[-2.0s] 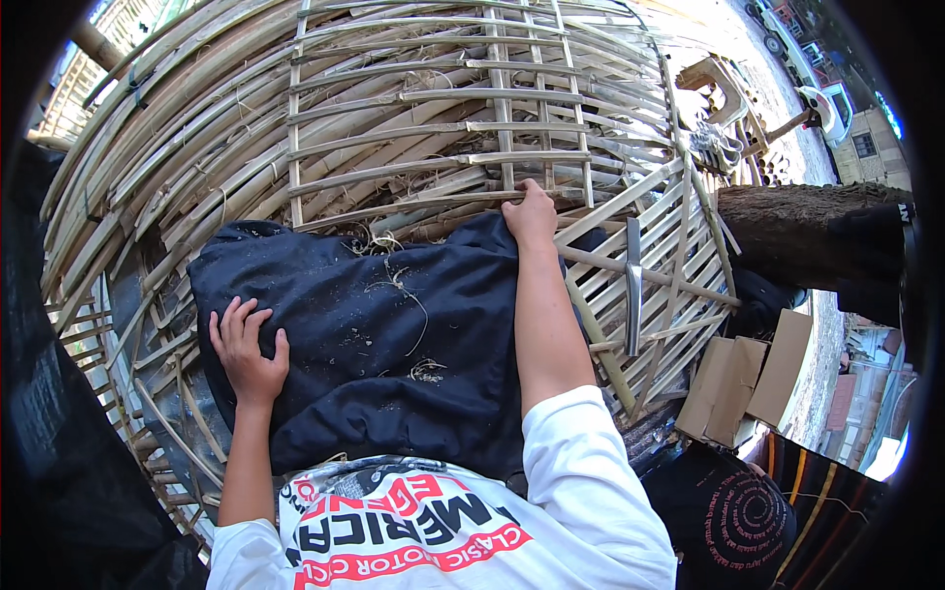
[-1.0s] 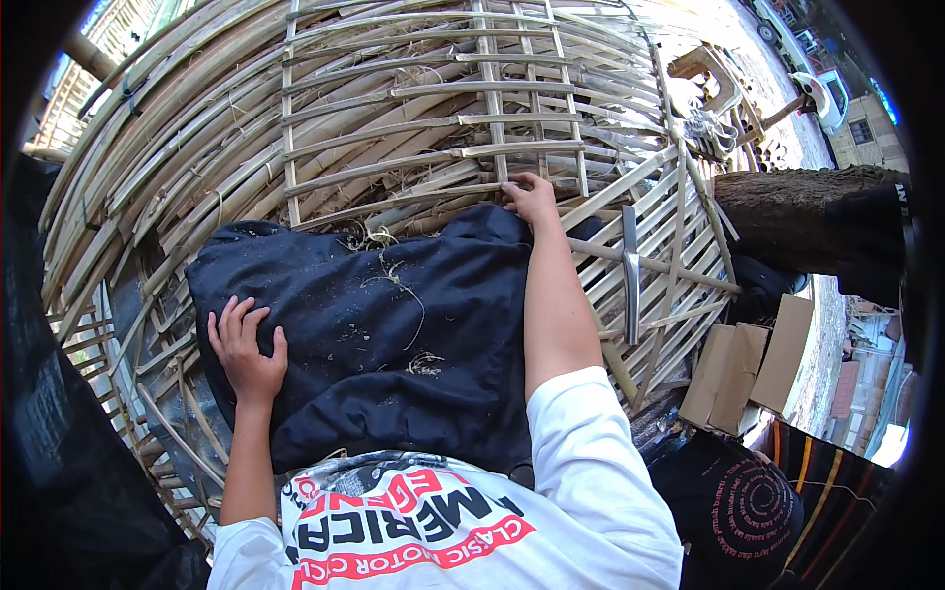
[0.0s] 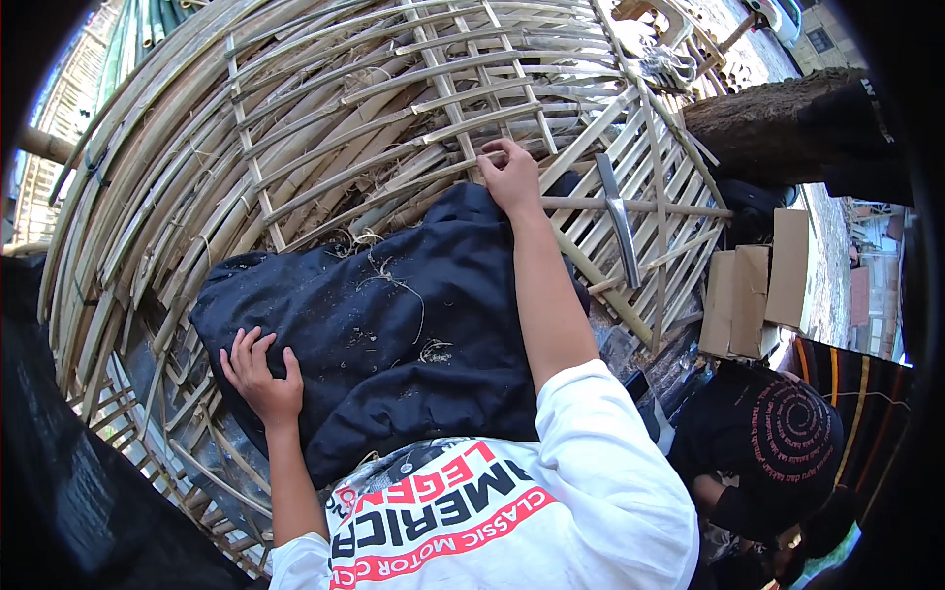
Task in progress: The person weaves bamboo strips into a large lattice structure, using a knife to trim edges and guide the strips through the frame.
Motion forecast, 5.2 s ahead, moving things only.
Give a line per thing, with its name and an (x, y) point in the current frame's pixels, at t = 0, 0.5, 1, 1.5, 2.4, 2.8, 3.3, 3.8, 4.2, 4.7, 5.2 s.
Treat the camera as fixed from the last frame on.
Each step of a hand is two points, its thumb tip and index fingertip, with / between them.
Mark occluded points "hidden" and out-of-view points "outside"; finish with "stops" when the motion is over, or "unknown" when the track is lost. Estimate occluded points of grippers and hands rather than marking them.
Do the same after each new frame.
thin bamboo strip: (396, 189) (395, 185) (395, 185) (395, 185) (395, 185) (395, 185) (403, 200) (381, 205) (403, 201) stops
left hand: (283, 351)/(271, 339) (281, 351)/(269, 337) (284, 353)/(272, 338) (285, 354)/(273, 341) (360, 368)/(346, 344) (469, 217)/(465, 197) (473, 187)/(466, 157) (458, 157)/(449, 140) (319, 119)/(307, 113) (312, 112)/(307, 122) (305, 110)/(296, 131)
right hand: (481, 160)/(486, 152) (610, 343)/(617, 335) (603, 352)/(606, 346) (604, 344)/(609, 344) (645, 293)/(646, 285) (536, 159)/(529, 151) (515, 153)/(513, 150) (500, 132)/(492, 127) (466, 156)/(489, 154) stops

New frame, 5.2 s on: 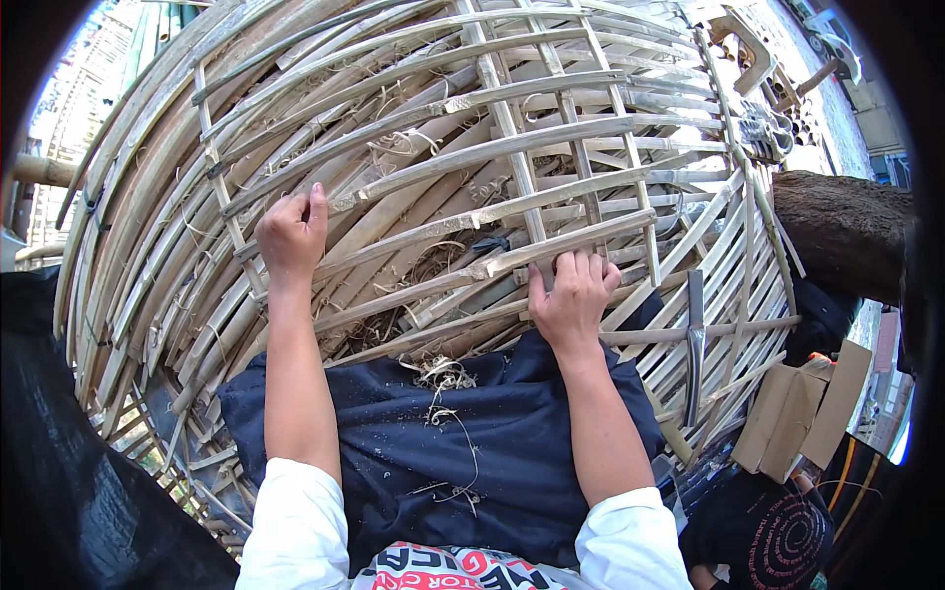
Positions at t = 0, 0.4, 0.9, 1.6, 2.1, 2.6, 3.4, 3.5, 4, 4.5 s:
bamboo lattice panel: (421, 162) (405, 88) (425, 72) stops
thin bamboo strip: (450, 326) (424, 256) (435, 229) (433, 228) (436, 227) (439, 231) (432, 232) stops
left hand: (319, 186)/(309, 210) (293, 108)/(282, 136) (312, 88)/(297, 87) (452, 318)/(443, 295) (463, 319)/(454, 300) (467, 321)/(461, 305) stops
right hand: (536, 268)/(558, 268) (519, 194)/(541, 193) (519, 180)/(540, 180) (578, 187)/(577, 173) (573, 210)/(578, 194) (554, 206)/(559, 196) (550, 210)/(553, 206) (549, 212)/(552, 208) stops

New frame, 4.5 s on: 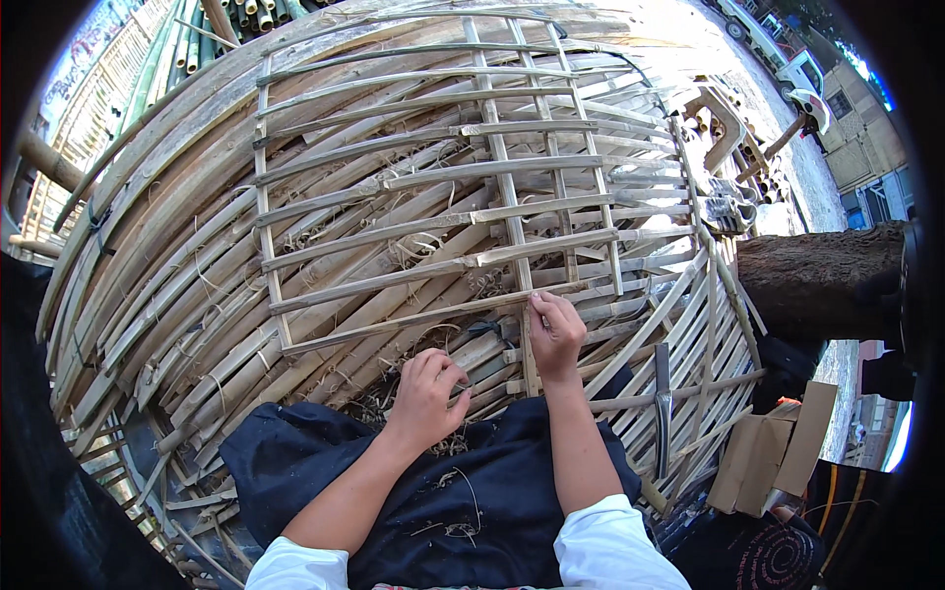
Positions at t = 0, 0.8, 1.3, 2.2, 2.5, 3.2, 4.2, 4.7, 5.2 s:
metal-handled knife: (663, 407) (663, 407) (663, 407) (663, 407) (663, 407) (635, 364) (563, 326) (544, 341) (546, 341)
left hand: (466, 393)/(462, 381) (510, 304)/(515, 286) (513, 299)/(515, 286) (520, 293)/(511, 292) (531, 291)/(524, 287) (519, 293)/(508, 290) (529, 293)/(517, 291) stops
right hand: (534, 304)/(535, 297) (525, 305)/(527, 295) (523, 305)/(524, 291) (643, 337)/(664, 308) (663, 446)/(689, 429) (630, 427)/(647, 401) (555, 404)/(587, 364) (542, 412)/(569, 372) (546, 412)/(569, 377)

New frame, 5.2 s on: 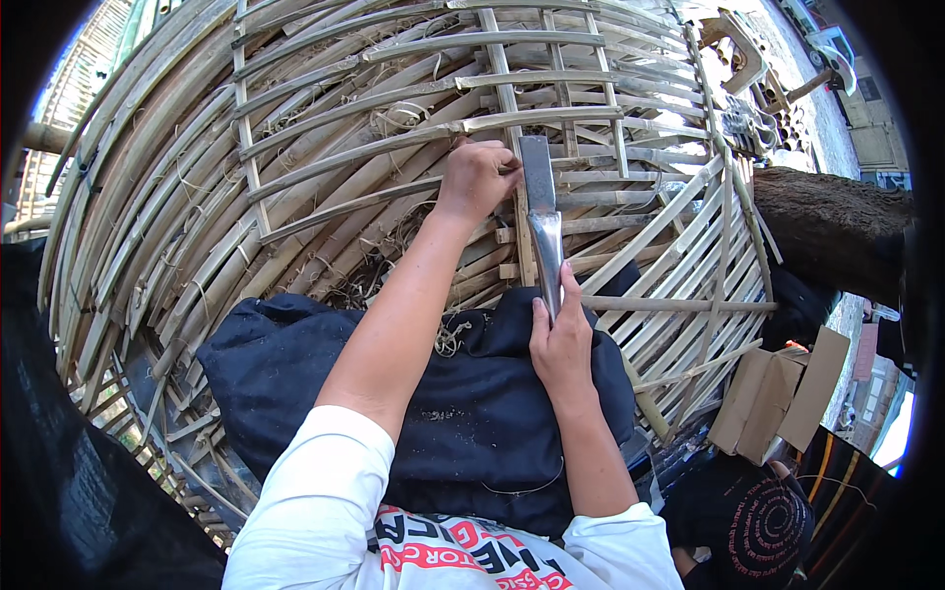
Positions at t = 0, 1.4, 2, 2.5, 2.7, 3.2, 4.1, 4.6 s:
left hand: (521, 173)/(516, 164) (523, 172)/(517, 163) (524, 171)/(518, 161) (528, 170)/(518, 164) (532, 168)/(518, 162) (524, 176)/(515, 156) (459, 184)/(460, 154) (460, 182)/(463, 148)

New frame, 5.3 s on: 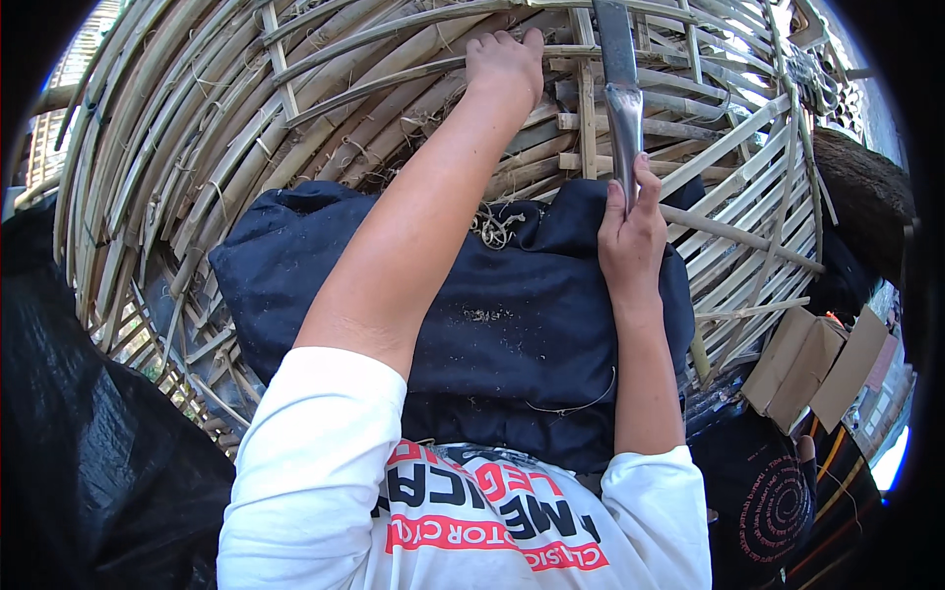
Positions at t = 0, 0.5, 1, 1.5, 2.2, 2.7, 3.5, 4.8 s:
metal-handled knife: (623, 99) (620, 103) (615, 102) (616, 100) (628, 101) (686, 110) (647, 98) (625, 102)
right hand: (616, 178)/(633, 151) (615, 180)/(634, 155) (623, 183)/(642, 160) (614, 180)/(632, 159) (624, 180)/(650, 156) (640, 182)/(663, 168) (618, 178)/(644, 163) (615, 173)/(634, 165)

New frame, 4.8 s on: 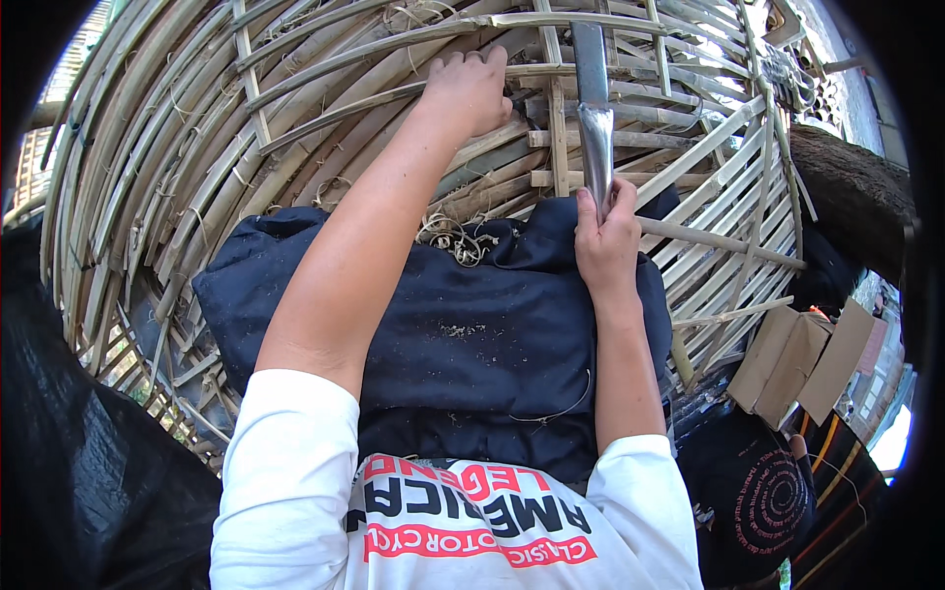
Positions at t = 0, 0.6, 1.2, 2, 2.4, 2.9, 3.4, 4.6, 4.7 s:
metal-handled knife: (595, 118) (572, 124) (591, 125) (592, 115) (667, 118) (602, 99) (588, 120) (664, 120) (579, 125)
thin bamboo strip: (421, 88) (417, 94) (431, 87) (428, 91) (431, 88) (424, 91) (432, 83) (444, 86) (438, 88)
right hand: (586, 190)/(605, 180) (579, 196)/(599, 185) (581, 187)/(606, 173) (582, 190)/(606, 180) (602, 193)/(625, 185) (589, 183)/(614, 173) (589, 184)/(611, 180) (613, 189)/(627, 188) (589, 183)/(607, 182)

